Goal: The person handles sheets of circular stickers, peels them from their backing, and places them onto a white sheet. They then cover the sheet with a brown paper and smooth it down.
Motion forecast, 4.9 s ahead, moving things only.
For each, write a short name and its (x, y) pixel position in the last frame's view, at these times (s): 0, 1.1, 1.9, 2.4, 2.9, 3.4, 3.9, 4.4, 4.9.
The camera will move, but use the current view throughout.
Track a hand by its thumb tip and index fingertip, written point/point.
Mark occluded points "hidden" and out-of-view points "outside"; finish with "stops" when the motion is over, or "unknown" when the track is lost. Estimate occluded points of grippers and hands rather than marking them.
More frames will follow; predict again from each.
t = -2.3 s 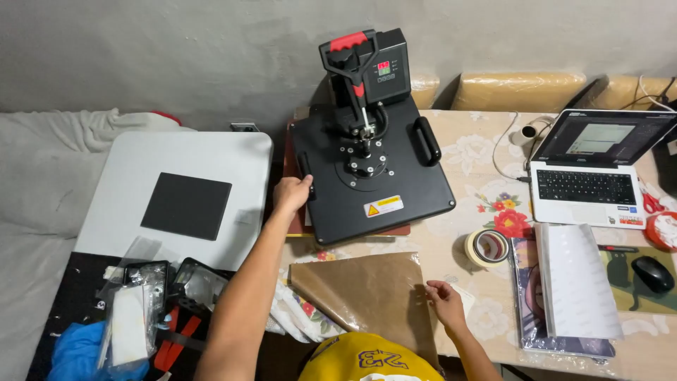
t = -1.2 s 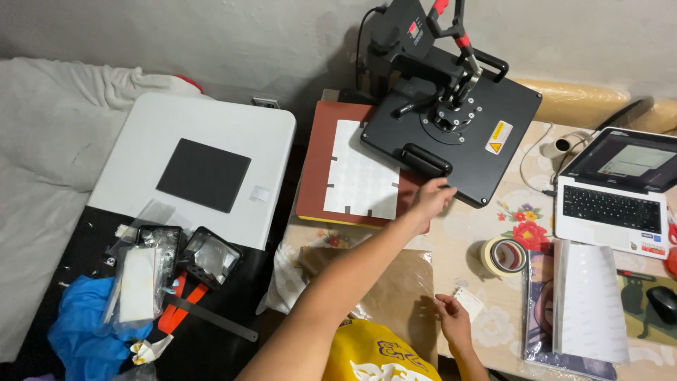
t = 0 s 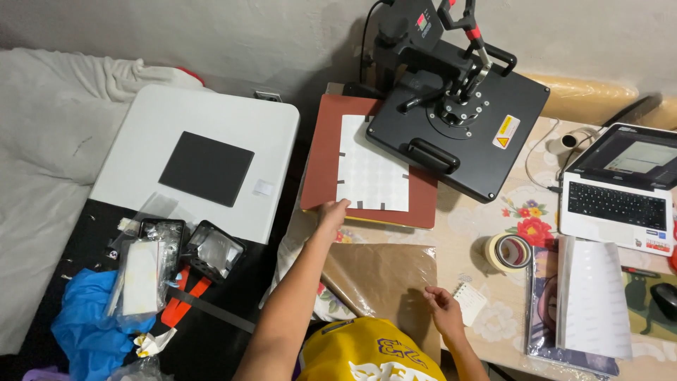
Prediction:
white transfer paper with grey circles: (372, 167) (372, 167) (365, 189) stops
left hand: (349, 202)/(345, 209) (359, 277)/(353, 278) (376, 259)/(374, 252) (379, 253)/(383, 244) stops
right hand: (425, 293)/(424, 290) (391, 214)/(389, 211) (394, 255)/(393, 244) (389, 249)/(389, 242) (387, 248)/(389, 243) (382, 247)/(388, 244) (383, 245)/(387, 245) (382, 244)/(387, 246) (378, 240)/(383, 241)

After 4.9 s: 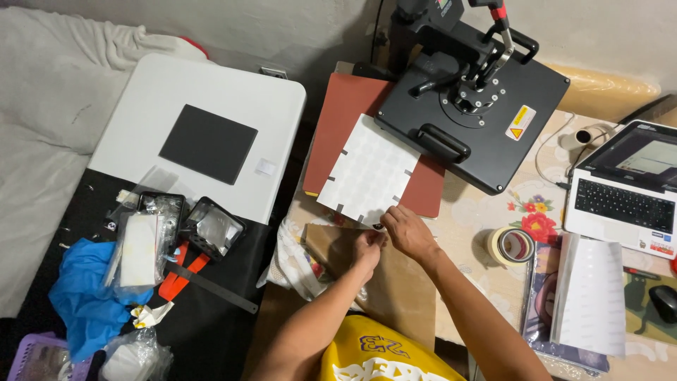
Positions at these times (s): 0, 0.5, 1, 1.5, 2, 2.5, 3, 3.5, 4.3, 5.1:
glossy sheet of black round stickers: hidden (363, 221) (352, 205) (357, 214) (364, 202) (372, 229) (366, 188) (369, 153) (403, 148) (356, 134)
white transfer paper with grey circles: (369, 173) (366, 172) (352, 175) (389, 215) (430, 206) (432, 229) (452, 194) (485, 200) (555, 230) (520, 233)
left hand: (384, 234)/(383, 233) (364, 237)/(365, 237) (340, 226)/(337, 227) (332, 221)/(329, 224) (313, 198)/(312, 202) (318, 188)/(314, 192) (293, 153)/(293, 160) (272, 107)/(272, 122) (272, 89)/(277, 102) (253, 40)/(255, 57)
right hand: (383, 224)/(388, 226) (376, 211)/(377, 212) (377, 188)/(379, 193) (414, 185)/(411, 191) (482, 193)/(476, 193) (507, 201)/(503, 202) (540, 220)/(535, 218) (570, 241)/(563, 242) (640, 304)/(638, 290) (615, 304)/(610, 291)

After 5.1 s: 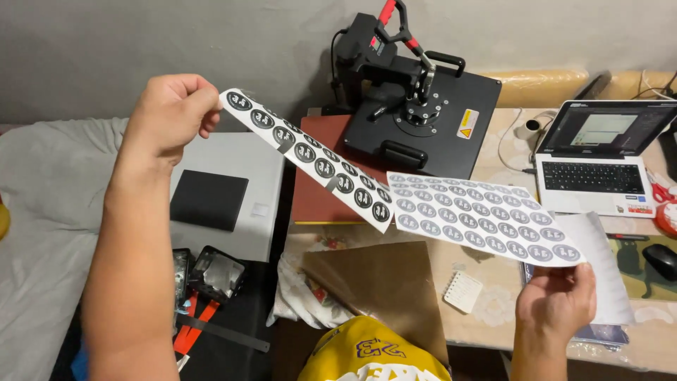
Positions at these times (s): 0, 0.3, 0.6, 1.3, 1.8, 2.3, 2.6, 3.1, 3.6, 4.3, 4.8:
glossy sheet of black round stickers: (309, 157) (311, 149) (315, 174) (313, 217) (321, 196) (326, 193) (326, 198) (306, 174) (334, 152) (391, 200) (410, 189)
white transfer paper with grey circles: (478, 215) (479, 206) (456, 216) (421, 260) (411, 265) (373, 302) stops
left hand: (213, 102)/(216, 113) (212, 102)/(214, 112) (231, 142)/(233, 146) (250, 208)/(252, 211) (272, 163)/(274, 171) (313, 162)/(310, 168) (272, 143)/(272, 155) (212, 107)/(213, 115) (189, 66)/(188, 75) (258, 94)/(255, 107) (269, 112)/(266, 120)
right hand: (581, 262)/(575, 252) (563, 266)/(559, 257) (511, 275)/(509, 281) (470, 306)/(469, 321) (435, 289)/(444, 286) (352, 221)/(348, 228) (350, 231)/(347, 230) (366, 245)/(373, 228) (411, 262)/(438, 271) (475, 270)/(511, 290) (506, 261)/(524, 284)

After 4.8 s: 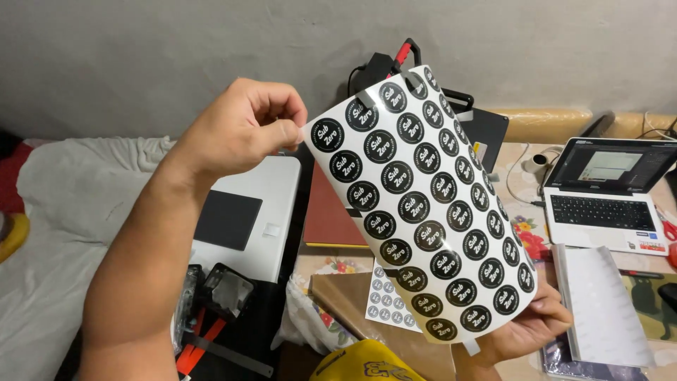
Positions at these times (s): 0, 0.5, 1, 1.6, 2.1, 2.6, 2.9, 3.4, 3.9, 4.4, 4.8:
glossy sheet of black round stickers: (425, 206) (353, 192) (335, 210) (369, 216) (383, 217) (389, 222) (400, 218) (415, 238) (480, 264) (503, 260) (470, 255)
left hand: (299, 132)/(296, 139) (311, 134)/(306, 144) (313, 153)/(306, 165) (351, 180)/(351, 187) (360, 176)/(358, 184) (381, 169)/(377, 179) (392, 176)/(381, 185) (356, 216)/(356, 221) (385, 252)/(377, 248) (439, 265)/(441, 242) (454, 252)/(449, 253)
right hand: (517, 287)/(536, 310) (433, 281)/(440, 273) (426, 270)/(422, 279) (407, 272)/(398, 269) (389, 274)/(390, 277) (413, 283)/(408, 286) (408, 285)/(407, 283) (468, 267)/(457, 272) (499, 257)/(492, 262) (498, 258)/(491, 263) (471, 264)/(467, 266)

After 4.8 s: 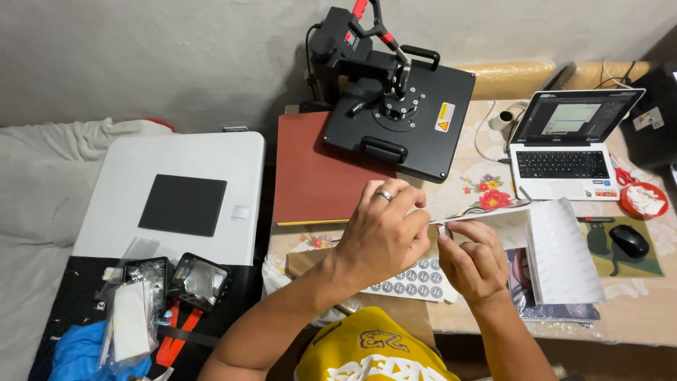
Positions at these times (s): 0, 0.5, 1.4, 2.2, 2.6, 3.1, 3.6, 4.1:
glossy sheet of black round stickers: (439, 224) (420, 236) (370, 220) (399, 236) (403, 225) (387, 205) (374, 187) (373, 186)
left hand: (423, 223)/(418, 225) (412, 220)/(408, 220) (346, 194)/(362, 194) (367, 220)/(366, 225) (373, 220)/(371, 224) (342, 193)/(341, 199) (321, 177)/(320, 186) (308, 173)/(308, 183)
right hand: (441, 233)/(437, 235) (425, 240)/(426, 249) (472, 242)/(470, 218) (462, 205)/(463, 209) (452, 201)/(451, 206) (465, 218)/(473, 243) (432, 214)/(421, 203) (406, 231)/(408, 230)

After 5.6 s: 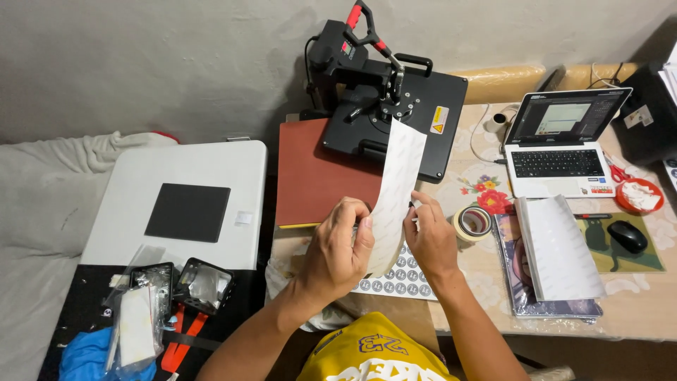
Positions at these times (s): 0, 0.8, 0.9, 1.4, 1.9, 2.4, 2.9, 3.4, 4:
glossy sheet of black round stickers: (394, 196) (354, 190) (348, 190) (344, 200) (348, 176) (359, 165) (350, 176) (348, 172) (357, 199)
left hand: (365, 217)/(367, 222) (315, 193)/(316, 196) (306, 186)/(309, 192) (286, 169)/(289, 176) (294, 183)/(300, 188) (304, 194)/(310, 199) (289, 174)/(295, 180) (286, 165)/(291, 172) (295, 170)/(295, 172)
right hand: (415, 210)/(417, 221) (426, 220)/(431, 233) (417, 227)/(424, 234) (407, 253)/(423, 249) (400, 221)/(418, 239) (405, 216)/(411, 237) (407, 228)/(411, 242) (404, 226)/(406, 234) (417, 248)/(419, 261)

